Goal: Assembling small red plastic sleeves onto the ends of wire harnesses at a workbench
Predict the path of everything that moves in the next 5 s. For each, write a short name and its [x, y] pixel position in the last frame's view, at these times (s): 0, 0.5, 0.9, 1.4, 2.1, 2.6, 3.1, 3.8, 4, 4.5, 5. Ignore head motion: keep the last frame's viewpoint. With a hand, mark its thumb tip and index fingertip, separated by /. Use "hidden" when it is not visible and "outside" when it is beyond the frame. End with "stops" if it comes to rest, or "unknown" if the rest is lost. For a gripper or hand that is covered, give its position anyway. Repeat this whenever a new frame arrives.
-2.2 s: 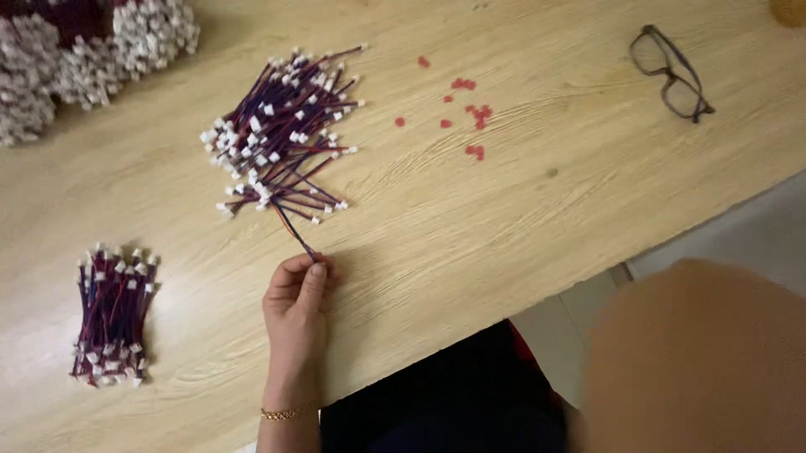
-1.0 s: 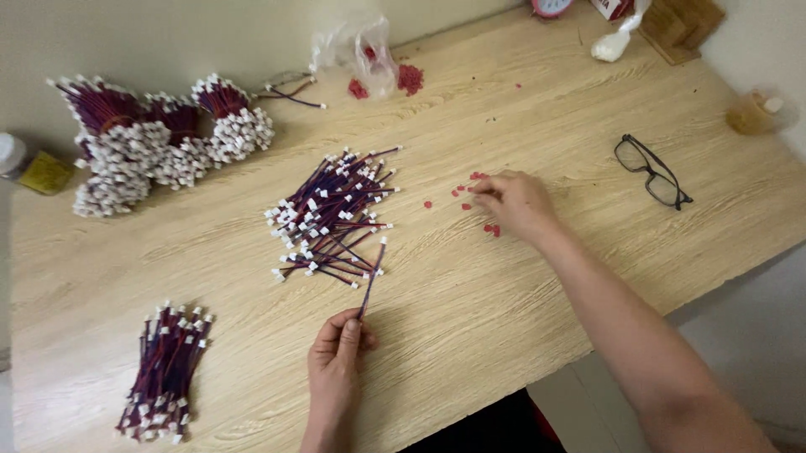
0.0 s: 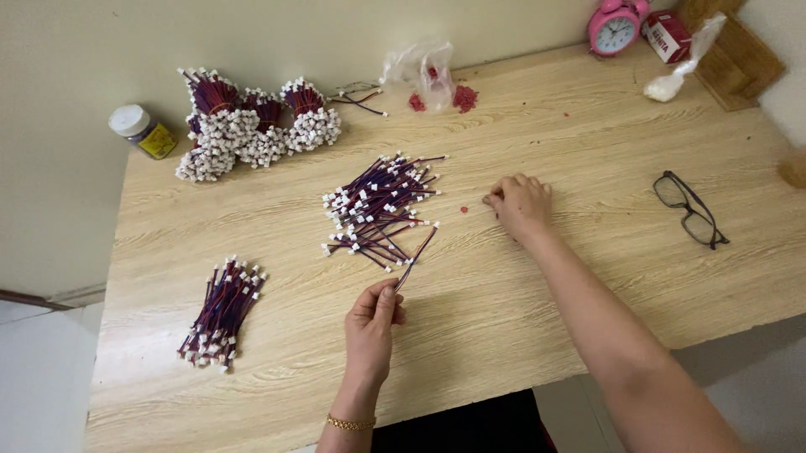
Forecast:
red and blue wire harness with white connectors: [417, 257] [428, 254] [446, 240] [449, 259] [442, 261] [443, 272] [438, 277] [429, 289] [429, 297] stops
left hand: [391, 291]/[398, 284] [401, 286]/[406, 278] [412, 269]/[412, 261] [401, 265]/[402, 260] [396, 268]/[386, 256] [399, 275]/[387, 256] [397, 280]/[389, 260] [394, 291]/[387, 275] [361, 261]/[354, 253] [371, 222]/[369, 213] [358, 212]/[360, 210]
right hand: [484, 197]/[495, 195] [493, 190]/[494, 194] [444, 253]/[440, 248] [417, 275]/[412, 267] [416, 277]/[406, 264] [410, 282]/[407, 275] [405, 285]/[396, 276] [400, 302]/[400, 294] [411, 296]/[404, 292] [514, 245]/[509, 237] [525, 234]/[522, 223]

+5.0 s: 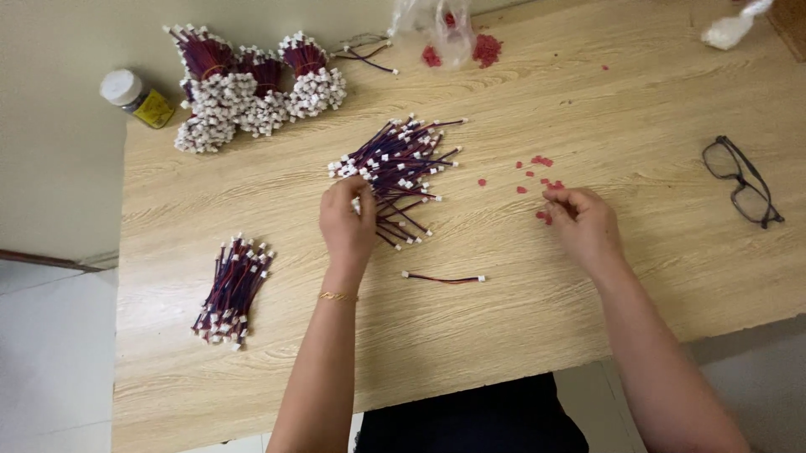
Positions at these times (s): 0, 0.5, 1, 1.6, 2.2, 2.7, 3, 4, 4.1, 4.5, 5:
red and blue wire harness with white connectors: hidden [361, 221] [401, 235] [442, 235] [352, 237] [335, 272] [380, 270] [439, 250] [439, 246] [444, 251] [431, 258]
small red plastic sleeve: hidden hidden hidden hidden hidden hidden hidden [423, 266] [421, 264] [416, 273] [401, 278]
small red plastic sleeve: [481, 182] [481, 182] [488, 186] [514, 228] stops
left hand: [365, 186]/[367, 184] [317, 217]/[321, 212] [367, 251]/[368, 245] [402, 256]/[403, 248] [322, 266]/[321, 257] [290, 303]/[291, 292] [334, 288]/[336, 278] [393, 259]/[393, 250] [395, 262]/[394, 252] [395, 267]/[388, 253] [391, 275]/[383, 262]
right hand: [547, 208]/[545, 196] [526, 211]/[527, 200] [490, 187]/[492, 182] [530, 211]/[529, 200] [488, 246]/[483, 237] [516, 218]/[510, 209] [535, 182]/[534, 173] [426, 268]/[425, 253] [424, 271]/[422, 251] [420, 283]/[412, 268] [406, 285]/[400, 271]

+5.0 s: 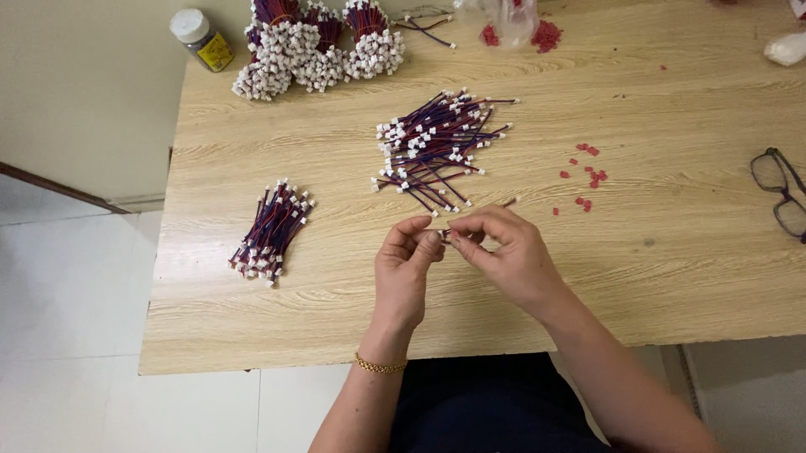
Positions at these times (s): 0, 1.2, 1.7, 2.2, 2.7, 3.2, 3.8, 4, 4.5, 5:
red and blue wire harness with white connectors: [479, 219] [473, 239] [467, 246] [473, 245] [478, 257] [466, 244] [466, 252] stops
left hand: [434, 233]/[427, 220] [430, 240]/[423, 222] [426, 245]/[420, 229] [432, 243]/[424, 219] [445, 261]/[442, 237] [435, 241]/[429, 225] [412, 198]/[406, 186] [402, 175]/[396, 164] [394, 176]/[392, 167] [405, 178]/[407, 169]
right hand: [453, 240]/[449, 225] [440, 244]/[434, 234] [433, 248]/[426, 239] [442, 248]/[437, 239] [443, 265]/[443, 259] [550, 212]/[566, 207] [561, 208]/[568, 208] [572, 204]/[575, 207] [559, 205]/[563, 201] [543, 195]/[547, 188]

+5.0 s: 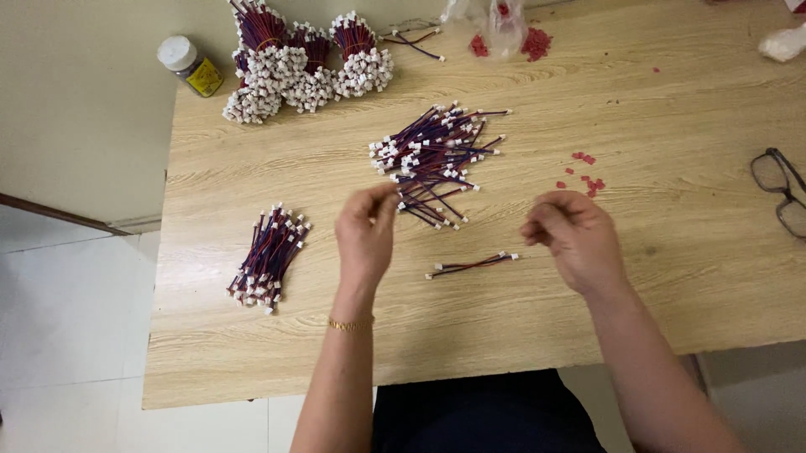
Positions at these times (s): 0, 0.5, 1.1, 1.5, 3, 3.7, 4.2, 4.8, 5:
red and blue wire harness with white connectors: [428, 180] [472, 225] [486, 253] [485, 267] [469, 262] stops
red and blue wire harness with white connectors: hidden hidden hidden hidden hidden [417, 175] [427, 219] [447, 229] [451, 233]
small red plastic sleeve: hidden [449, 252] [447, 277] hidden hidden hidden hidden hidden hidden
left hand: [397, 198]/[398, 189] [433, 235]/[430, 226] [442, 260]/[433, 243] [442, 269]/[433, 248] [400, 183]/[396, 171] [381, 182]/[377, 180] [395, 245]/[395, 239] [414, 259]/[415, 249] [417, 262]/[418, 253]
right hand: [538, 208]/[541, 201] [453, 254]/[454, 231] [449, 270]/[452, 261] [449, 276]/[444, 271] [478, 245]/[470, 239] [562, 198]/[565, 188] [575, 180]/[580, 179] [582, 189]/[585, 175] [579, 216]/[585, 203]

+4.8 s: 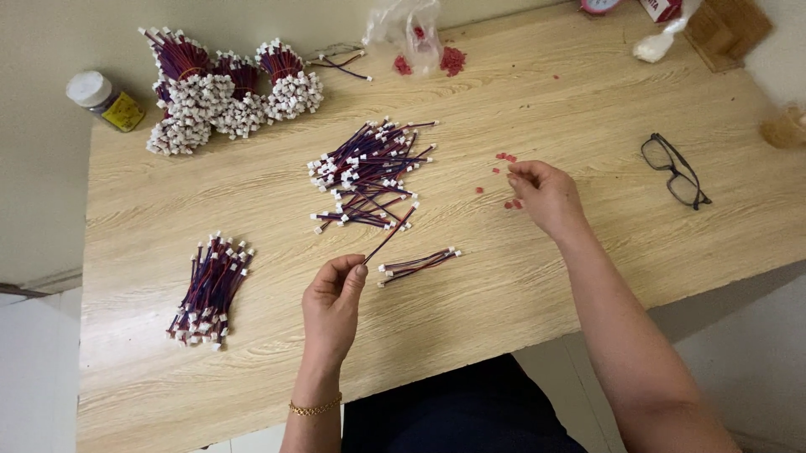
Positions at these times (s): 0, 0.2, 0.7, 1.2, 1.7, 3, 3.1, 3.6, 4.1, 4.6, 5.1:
red and blue wire harness with white connectors: [390, 234] [395, 238] [399, 242] [401, 245] [403, 241] [417, 249] [419, 254] [417, 257] [419, 266] [416, 249] [414, 258]
left hand: [362, 267]/[362, 257] [365, 270]/[366, 261] [371, 273]/[371, 264] [372, 274]/[376, 265] [369, 266]/[374, 255] [372, 264]/[364, 248] [372, 266]/[365, 250] [371, 264]/[366, 249] [383, 279]/[376, 261] [348, 230]/[343, 222] [351, 188]/[357, 187]
right hand: [510, 185]/[510, 171] [511, 209]/[514, 197] [511, 201]/[513, 196] [509, 183]/[511, 177] [497, 164]/[496, 166] [379, 269]/[378, 260] [378, 269]/[378, 261] [377, 269]/[373, 256] [384, 287]/[382, 278] [395, 251]/[389, 246] [520, 202]/[516, 193]

